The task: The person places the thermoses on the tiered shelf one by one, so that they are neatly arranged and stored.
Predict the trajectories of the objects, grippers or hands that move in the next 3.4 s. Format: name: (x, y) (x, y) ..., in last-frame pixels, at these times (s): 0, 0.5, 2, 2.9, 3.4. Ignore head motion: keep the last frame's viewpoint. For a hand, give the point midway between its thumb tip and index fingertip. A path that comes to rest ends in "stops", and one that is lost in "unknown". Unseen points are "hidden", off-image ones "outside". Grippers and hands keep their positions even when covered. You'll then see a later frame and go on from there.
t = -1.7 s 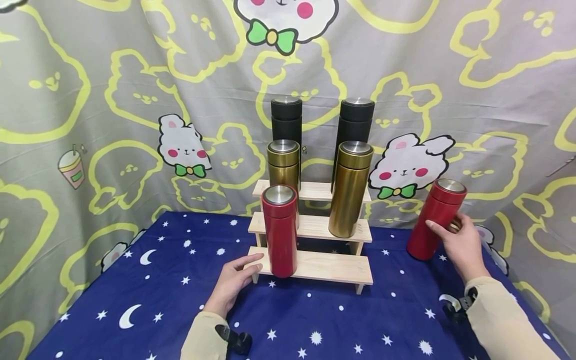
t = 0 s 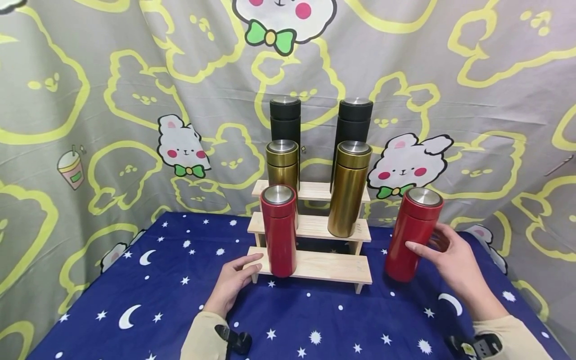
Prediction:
red thermos with silver top: (411, 236) (412, 238) (385, 239) (353, 234) (349, 233)
right hand: (420, 230) (420, 233) (389, 236) (357, 233) (354, 232)

